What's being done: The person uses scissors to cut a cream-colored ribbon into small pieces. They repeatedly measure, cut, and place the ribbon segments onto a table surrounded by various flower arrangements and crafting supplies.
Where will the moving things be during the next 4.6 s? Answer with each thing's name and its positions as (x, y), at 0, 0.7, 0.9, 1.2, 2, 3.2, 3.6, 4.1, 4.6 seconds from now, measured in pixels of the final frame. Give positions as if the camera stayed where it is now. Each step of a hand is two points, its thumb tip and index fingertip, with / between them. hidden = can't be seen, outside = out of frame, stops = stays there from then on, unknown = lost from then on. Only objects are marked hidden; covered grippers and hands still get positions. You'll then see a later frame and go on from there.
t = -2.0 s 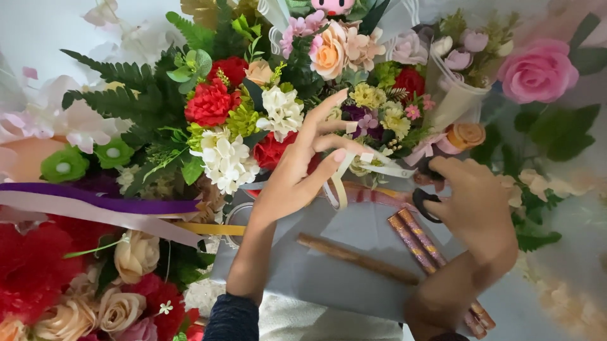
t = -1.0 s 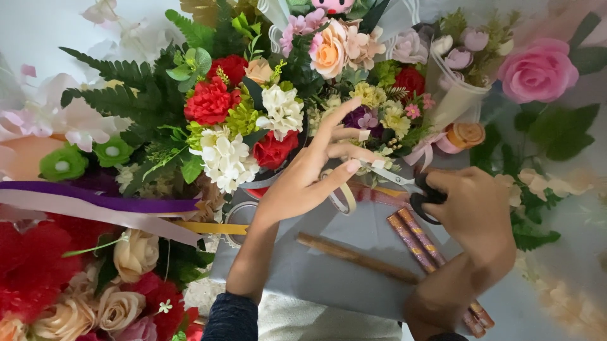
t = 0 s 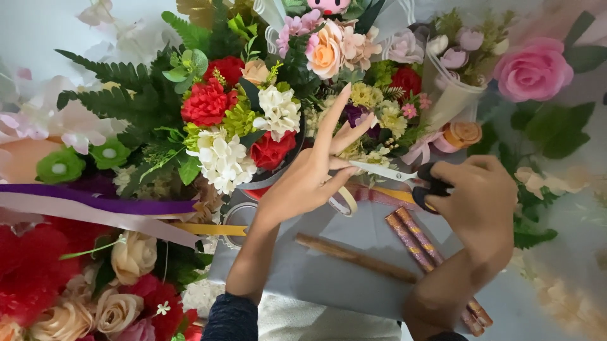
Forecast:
black-handled scissors: (411, 178) (527, 177) (435, 176) (405, 179) (401, 186) (455, 172) (491, 163) (420, 178) (390, 179)
cream tape roll: (341, 198) (332, 185) (334, 186) (336, 190) (329, 192) (341, 201) (357, 197) (351, 188) (335, 188)
left hand: (352, 164)/(342, 94) (341, 144)/(316, 80) (336, 142)/(315, 80) (344, 153)/(327, 88) (341, 154)/(321, 87) (351, 166)/(353, 104) (367, 170)/(359, 100) (346, 156)/(326, 86) (327, 156)/(322, 80)
right hand: (437, 194)/(435, 185) (493, 175)/(493, 139) (403, 184)/(431, 169) (419, 196)/(425, 196) (414, 200)/(432, 205) (436, 171)/(468, 189) (471, 161)/(491, 143) (401, 181)/(422, 183) (411, 195)/(419, 197)

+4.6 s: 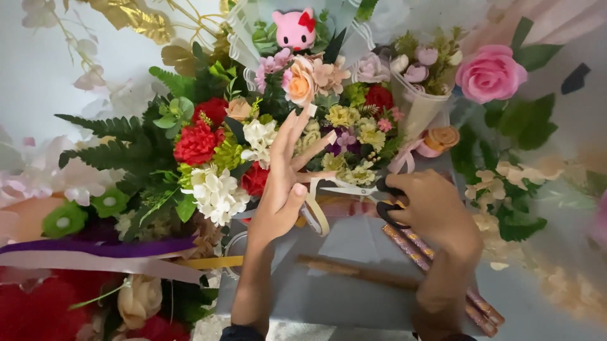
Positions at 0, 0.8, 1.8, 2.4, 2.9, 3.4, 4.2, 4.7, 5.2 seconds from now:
black-handled scissors: (376, 192) (375, 200) (404, 178) (504, 177) (335, 224) (345, 209) (339, 183) (291, 223) (238, 251)
cream tape roll: (315, 210) (316, 213) (342, 163) (309, 158) (321, 166) (316, 169) (307, 178) (273, 233) (240, 260)
left hand: (302, 183)/(291, 116) (320, 191)/(312, 124) (315, 171)/(318, 112) (278, 154)/(259, 108) (286, 158)/(265, 101) (286, 157)/(248, 151) (277, 182)/(209, 168) (206, 293)/(153, 230) (196, 337)/(186, 304)
right hand: (398, 205)/(405, 206) (398, 211)/(414, 210) (387, 185)/(422, 195) (501, 164)/(466, 150) (302, 208)/(307, 176) (315, 192)/(331, 168) (333, 167)/(339, 160) (305, 216)/(317, 221) (265, 253)/(271, 244)

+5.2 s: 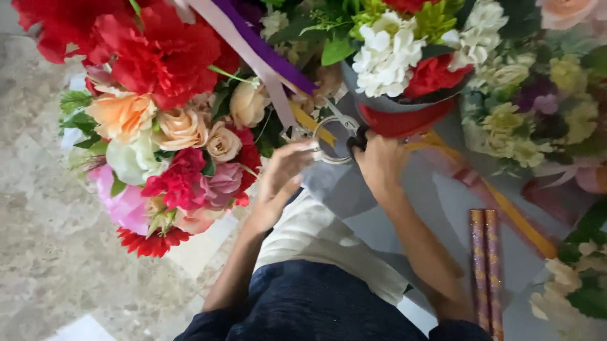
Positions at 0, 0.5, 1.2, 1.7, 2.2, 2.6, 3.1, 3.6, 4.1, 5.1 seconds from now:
black-handled scissors: (353, 131) (341, 136) (384, 138) stops
left hand: (300, 175)/(304, 143) (282, 161)/(292, 123) (341, 167)/(324, 114) (345, 164)/(344, 115) (341, 160)/(349, 116) (368, 183)/(363, 122) (345, 165)/(336, 105) (353, 174)/(353, 117) (353, 168)/(364, 124) (347, 166)/(337, 113)
right hand: (356, 149)/(367, 146) (351, 155)/(366, 144) (399, 150)/(398, 152) (405, 128)/(401, 139) (388, 154)/(380, 163) (384, 156)/(382, 159) (422, 128)/(418, 142) (414, 127)/(411, 142) (404, 140)/(398, 147) (423, 127)/(417, 135)

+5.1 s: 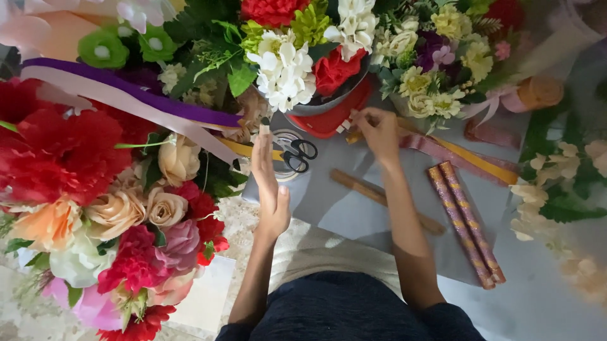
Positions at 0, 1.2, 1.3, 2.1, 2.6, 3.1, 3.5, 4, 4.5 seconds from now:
left hand: (282, 185)/(256, 139) (292, 177)/(271, 135) (291, 179)/(271, 137) (288, 189)/(290, 137) (298, 195)/(284, 137) (303, 196)/(288, 139) (301, 172)/(270, 132) (310, 174)/(294, 139) (311, 175)/(293, 138)
right hand: (352, 114)/(350, 122) (362, 99)/(362, 114) (359, 100)/(360, 115) (326, 154)/(325, 159) (319, 155)/(321, 161) (316, 156)/(318, 163) (341, 138)/(340, 148) (334, 131)/(334, 139) (322, 145)/(318, 150)

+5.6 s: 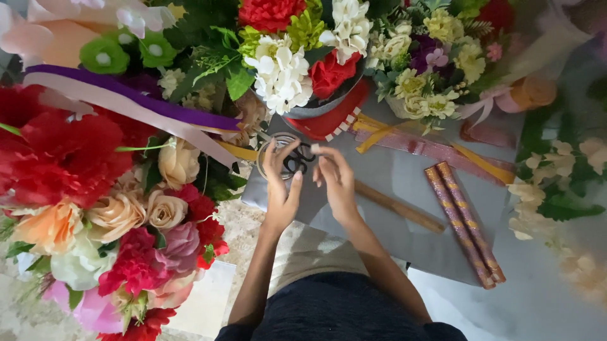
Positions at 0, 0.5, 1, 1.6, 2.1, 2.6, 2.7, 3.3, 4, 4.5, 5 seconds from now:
black-handled scissors: (292, 154) (292, 154) (292, 154) (292, 154) (292, 154) (292, 154) (292, 154) (284, 149) (381, 170) stops
cream tape roll: (280, 157) (280, 157) (280, 157) (280, 157) (280, 157) (280, 157) (280, 157) (280, 156) (305, 164) (368, 180) (370, 191)
left hand: (300, 172)/(274, 139) (323, 166)/(301, 133) (329, 166)/(314, 133) (320, 170)/(316, 137) (307, 177)/(310, 142) (288, 165)/(286, 146) (283, 167)/(276, 147) (288, 182)/(273, 175) (289, 179)/(293, 174) (342, 183)/(353, 181) (344, 205)/(354, 193)
right hand: (321, 159)/(313, 154) (324, 165)/(318, 147) (323, 163)/(318, 146) (325, 163)/(315, 159) (324, 152)/(322, 155) (367, 96)/(364, 104) (364, 94)/(362, 104) (297, 163)/(307, 153) (391, 184)/(395, 175) (407, 170)/(411, 168) (378, 204)/(369, 187)

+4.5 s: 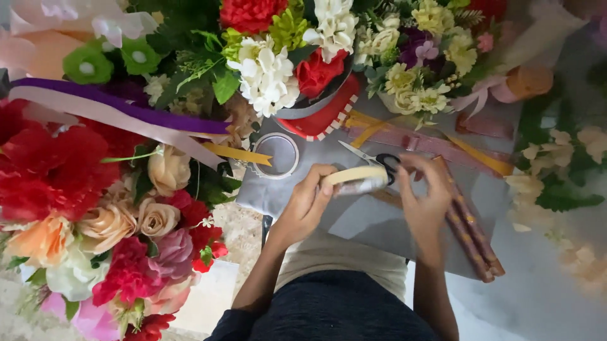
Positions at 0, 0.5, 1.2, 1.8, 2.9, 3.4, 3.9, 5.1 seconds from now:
black-handled scissors: (375, 162) (375, 162) (375, 162) (375, 162) (375, 162) (375, 162) (375, 162) (481, 162)
cream tape roll: (354, 180) (354, 193) (442, 114) (449, 65) (430, 46) (452, 113) (488, 139) (430, 115)
left hand: (330, 184)/(341, 181) (332, 205)/(342, 193) (382, 76)/(389, 109) (403, 26)/(401, 75) outside/(402, 33) (469, 129)/(487, 104) (459, 112)/(464, 86) (413, 90)/(435, 39)
right hand: (397, 167)/(402, 164) (364, 204)/(354, 188) (444, 162)/(471, 143) (437, 134)/(453, 129) (506, 119)/(504, 133) (466, 114)/(482, 113) (459, 93)/(510, 89) (436, 175)/(458, 166)

